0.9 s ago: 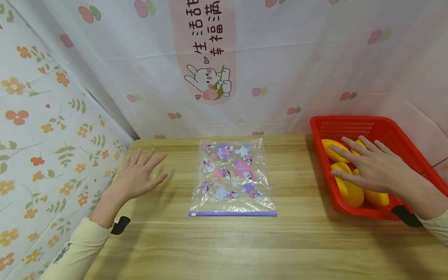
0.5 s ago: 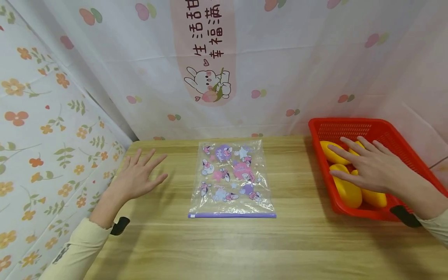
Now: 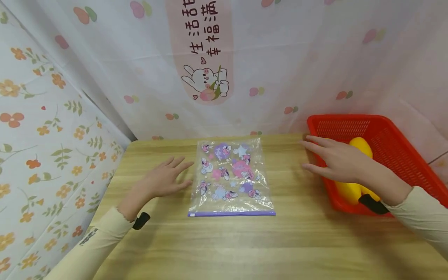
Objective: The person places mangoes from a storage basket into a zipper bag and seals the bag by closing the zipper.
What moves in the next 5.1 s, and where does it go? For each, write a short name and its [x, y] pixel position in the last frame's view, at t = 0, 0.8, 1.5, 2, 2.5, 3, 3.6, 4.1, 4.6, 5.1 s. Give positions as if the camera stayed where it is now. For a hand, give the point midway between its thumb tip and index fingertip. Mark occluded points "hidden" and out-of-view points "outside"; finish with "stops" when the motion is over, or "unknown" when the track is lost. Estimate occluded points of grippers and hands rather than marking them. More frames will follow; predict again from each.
clear cartoon-print zipper bag: [231, 176] [231, 176] [231, 175] [231, 175] [231, 176] [231, 176] [231, 176] [230, 170] [231, 169] [228, 167]
left hand: [194, 173] [224, 206] [223, 203] [222, 205] [221, 200] [217, 195] [216, 192] [217, 188] stops
right hand: [305, 157] [265, 180] [268, 196] [271, 200] [270, 196] [275, 200] [273, 199] [270, 204] [263, 203] [264, 198]

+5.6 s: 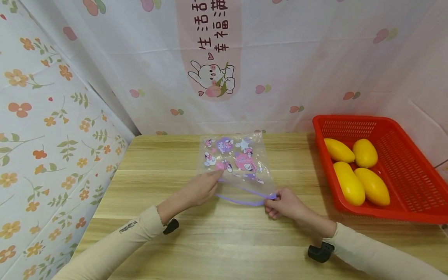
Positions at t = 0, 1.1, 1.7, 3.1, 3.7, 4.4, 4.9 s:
left hand: [223, 177] [218, 189] [217, 194] stops
right hand: [267, 206] [266, 210] [270, 206] [283, 200] [289, 191] [297, 171] [310, 158]

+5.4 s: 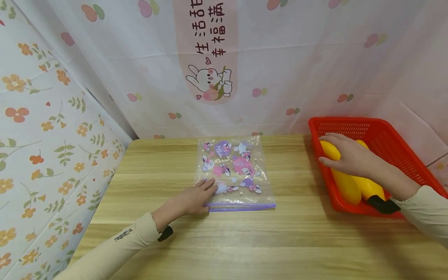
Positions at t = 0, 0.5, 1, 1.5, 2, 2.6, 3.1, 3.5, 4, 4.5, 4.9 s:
right hand: [322, 151] [334, 145] [350, 144] [351, 147] [344, 153] [339, 160] [338, 165] unknown

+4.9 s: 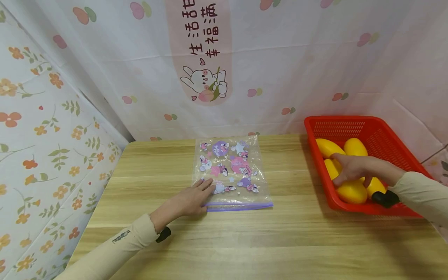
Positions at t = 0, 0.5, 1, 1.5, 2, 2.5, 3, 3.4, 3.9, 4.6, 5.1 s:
yellow mango: [345, 181] [346, 167] [344, 158] [334, 148] [320, 145] [309, 143] [301, 145] [300, 145] [298, 150] [296, 156] [293, 161]
right hand: [336, 173] [338, 160] [336, 153] [328, 145] [315, 142] [304, 141] [297, 142] [297, 143] [295, 147] [293, 153] [290, 157]

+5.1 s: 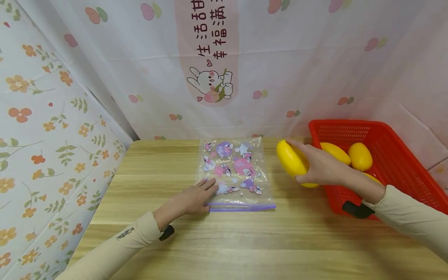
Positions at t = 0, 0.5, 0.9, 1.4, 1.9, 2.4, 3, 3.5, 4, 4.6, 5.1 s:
yellow mango: [298, 163] [294, 168] [293, 172] [291, 176] [290, 181] [289, 185] [284, 189] [274, 193] [266, 197] [259, 203] [260, 208]
right hand: [295, 160] [290, 164] [288, 168] [286, 173] [283, 177] [283, 180] [278, 184] [268, 188] [261, 192] [254, 198] [254, 203]

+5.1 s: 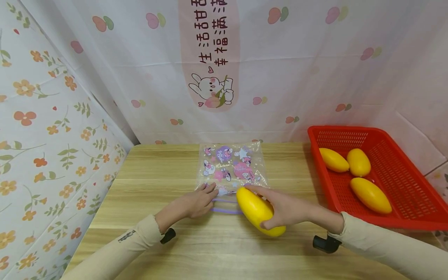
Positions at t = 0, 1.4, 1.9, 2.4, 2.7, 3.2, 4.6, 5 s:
yellow mango: [260, 212] [250, 220] [246, 217] [244, 215] [243, 215] [243, 215] [239, 210] [237, 207]
right hand: [254, 207] [246, 217] [244, 217] [243, 213] [242, 214] [241, 213] [237, 210] [235, 206]

